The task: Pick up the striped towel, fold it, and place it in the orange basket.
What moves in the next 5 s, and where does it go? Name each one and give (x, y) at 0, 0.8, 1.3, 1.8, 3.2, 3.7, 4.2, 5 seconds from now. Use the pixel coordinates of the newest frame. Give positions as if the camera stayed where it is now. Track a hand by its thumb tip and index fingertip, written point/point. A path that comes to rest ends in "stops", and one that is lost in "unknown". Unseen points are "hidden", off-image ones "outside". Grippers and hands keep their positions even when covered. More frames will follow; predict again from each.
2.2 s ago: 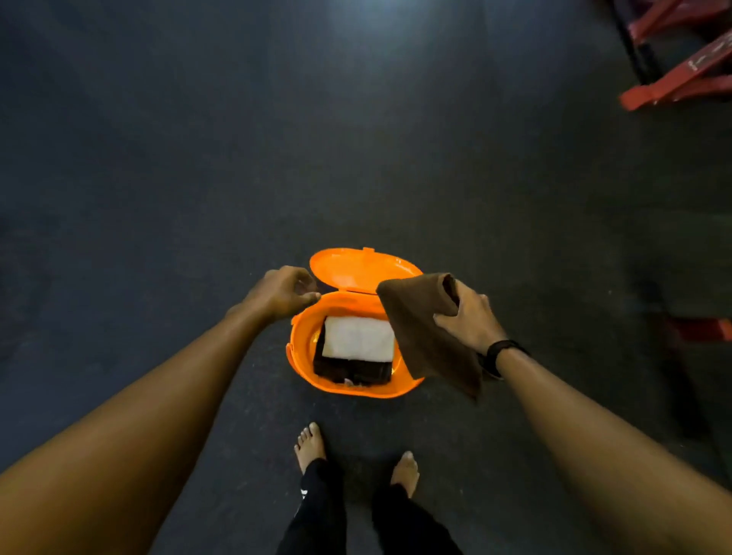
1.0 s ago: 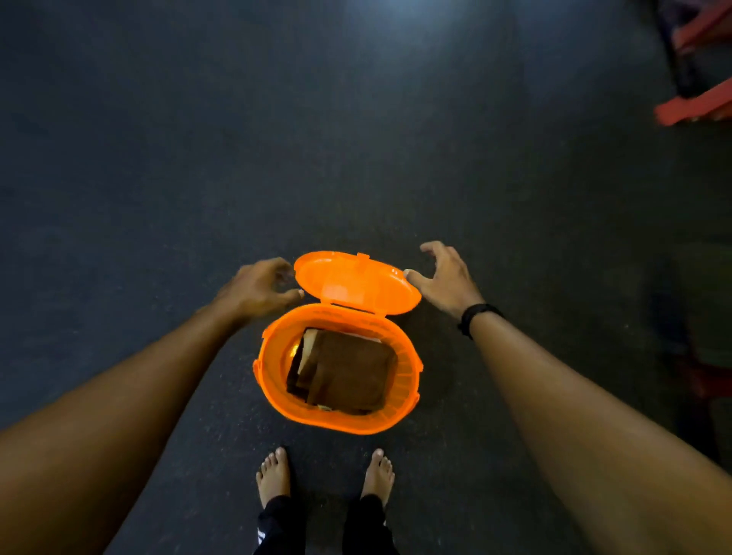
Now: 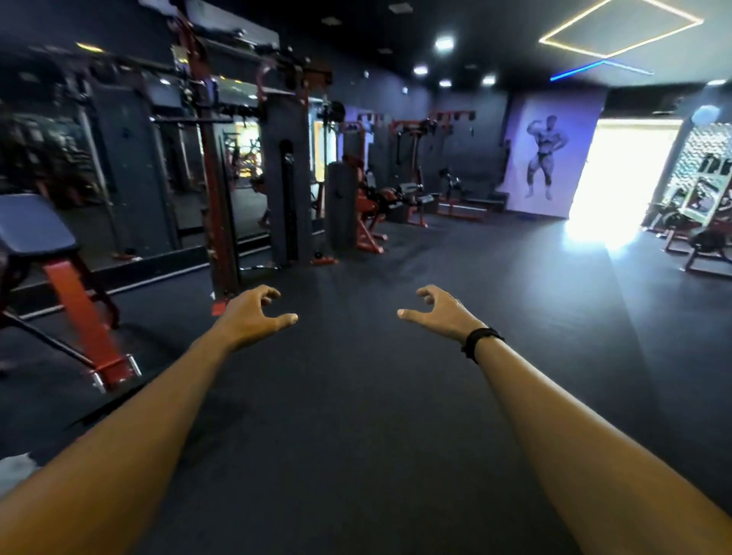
left hand: (291, 314)/(275, 295) outside outside outside unknown
right hand: (394, 310)/(412, 292) outside/(22, 276) outside outside outside outside outside outside

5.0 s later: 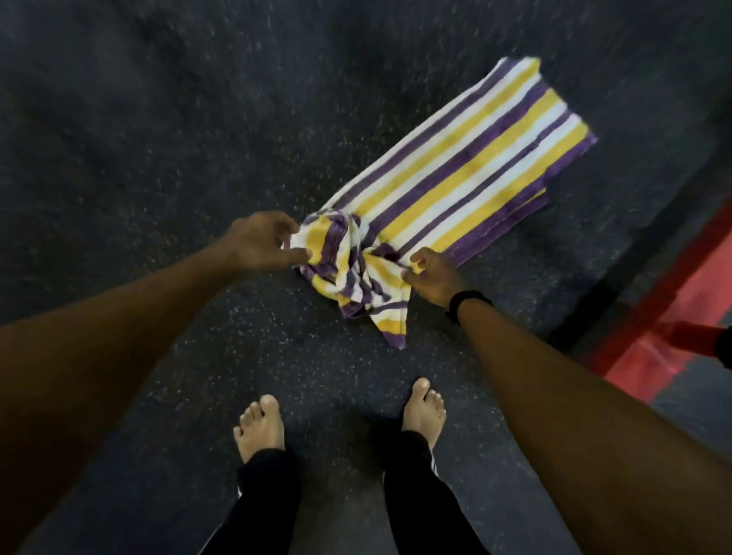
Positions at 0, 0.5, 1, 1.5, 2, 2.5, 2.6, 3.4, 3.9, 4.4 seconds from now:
purple, yellow and white striped towel: (440, 195) (432, 198) (550, 76) hidden hidden hidden hidden hidden hidden hidden
left hand: (313, 256)/(298, 235) (305, 283)/(298, 268) unknown
right hand: (402, 272)/(413, 263) (386, 271)/(394, 265) unknown

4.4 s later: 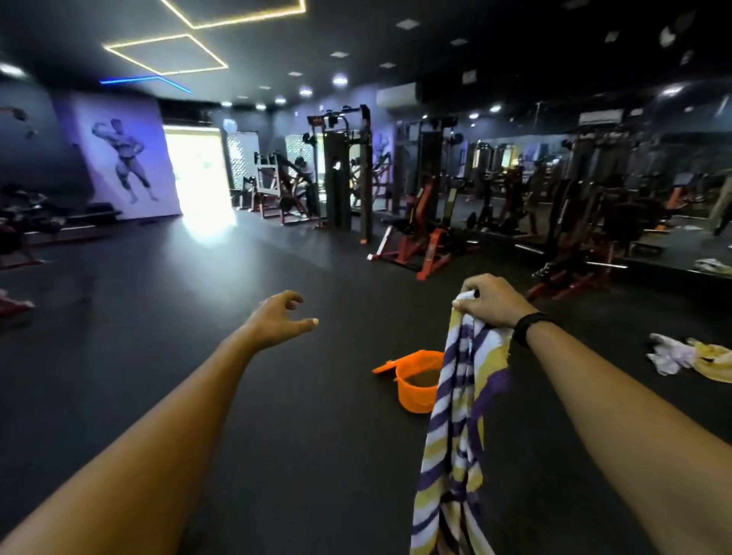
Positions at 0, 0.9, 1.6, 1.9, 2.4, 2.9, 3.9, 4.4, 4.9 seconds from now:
purple, yellow and white striped towel: (457, 423) (486, 305) (485, 250) (481, 239) (478, 232) (476, 230) (466, 231) (467, 232) (472, 238)
left hand: (320, 317)/(307, 296) (443, 246)/(436, 238) (453, 218)/(446, 214) (463, 208)/(459, 211) (476, 203)/(468, 206) (459, 215)/(459, 219) (461, 201)/(457, 203) (460, 217)/(459, 220) (459, 204)/(458, 206)
right hand: (455, 301)/(466, 304) (501, 243)/(501, 237) (484, 210)/(483, 207) (477, 204)/(477, 200) (474, 204)/(466, 197) (470, 195)/(463, 186) (452, 196)/(454, 195) (453, 190)/(456, 189) (455, 206)/(456, 202)

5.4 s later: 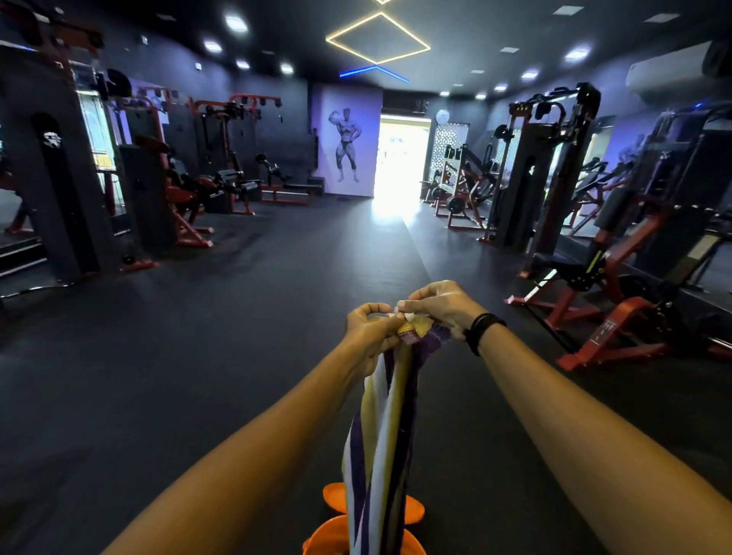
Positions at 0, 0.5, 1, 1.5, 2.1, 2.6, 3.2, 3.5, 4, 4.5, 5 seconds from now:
purple, yellow and white striped towel: (382, 435) (378, 442) (384, 446) (384, 422) (364, 403) (371, 395) (389, 439) (410, 381) (386, 423) (401, 421) (389, 397)
left hand: (402, 316)/(390, 310) (403, 320)/(385, 315) (422, 345)/(403, 319) (376, 298)/(383, 297) (351, 244)/(350, 241) (285, 253)/(287, 252) (310, 317)/(302, 323) (372, 289)/(370, 283) (333, 312)/(334, 321) (338, 287)/(348, 299) (351, 317)/(357, 316)
right hand: (394, 309)/(405, 306) (405, 322)/(416, 307) (415, 328)/(416, 319) (408, 331)/(410, 326) (374, 346)/(389, 370) (459, 256)/(466, 281) (480, 339)/(484, 332) (477, 279)/(465, 269) (455, 344)/(456, 351) (456, 322)/(442, 327) (461, 304)/(449, 299)

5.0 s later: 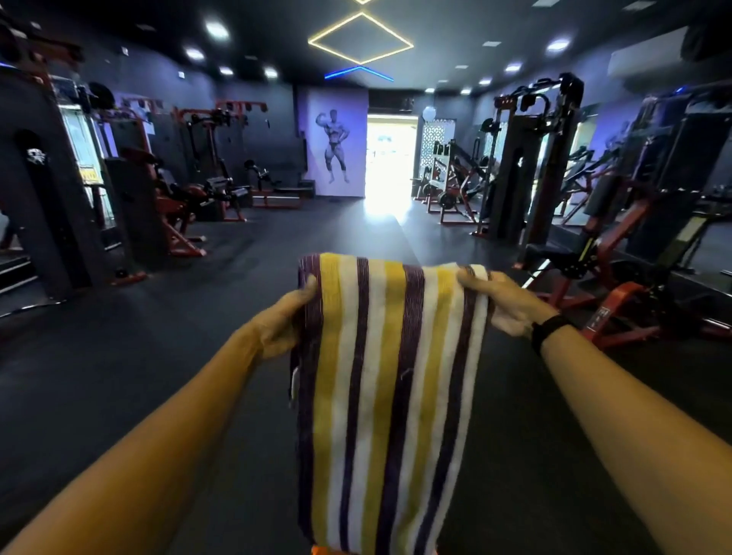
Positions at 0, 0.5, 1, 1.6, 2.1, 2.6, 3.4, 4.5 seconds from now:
purple, yellow and white striped towel: (387, 395) (353, 406) (349, 428) (367, 336) (372, 361) (380, 401) (377, 361) (386, 371)
left hand: (344, 318)/(351, 316) (329, 317)/(327, 310) (311, 310)/(306, 310) (309, 249)/(309, 243) (306, 245)/(299, 241) (319, 272)/(308, 262) (325, 296)/(321, 292) (377, 288)/(372, 299)
right hand: (453, 298)/(442, 294) (428, 331)/(420, 335) (420, 323)/(418, 329) (434, 259)/(431, 255) (449, 257)/(451, 252) (457, 291)/(457, 274) (449, 291)/(440, 295) (371, 315)/(390, 304)

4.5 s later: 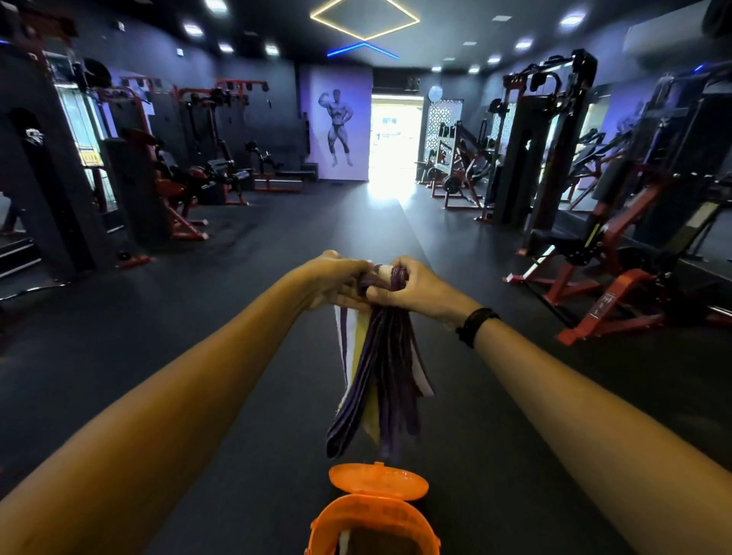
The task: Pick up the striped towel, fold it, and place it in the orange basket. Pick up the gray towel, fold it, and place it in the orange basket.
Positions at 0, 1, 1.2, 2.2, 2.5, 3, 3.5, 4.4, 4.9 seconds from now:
purple, yellow and white striped towel: (380, 355) (389, 319) (389, 318) (414, 462) (388, 495) (364, 531) (364, 531) hidden hidden
left hand: (372, 270)/(368, 281) (340, 260)/(322, 282) (324, 276)/(309, 286) (325, 423)/(320, 425) (324, 457)/(319, 459) (336, 509)/(332, 498) (349, 430)/(340, 420) (289, 273)/(267, 265) outside
right hand: (365, 298)/(386, 287) (453, 339)/(444, 327) (441, 312)/(433, 299) (416, 457)/(420, 447) (397, 492)/(390, 482) (405, 521)/(405, 502) (418, 436)/(421, 421) (377, 260)/(382, 247) (169, 292)/(176, 267)

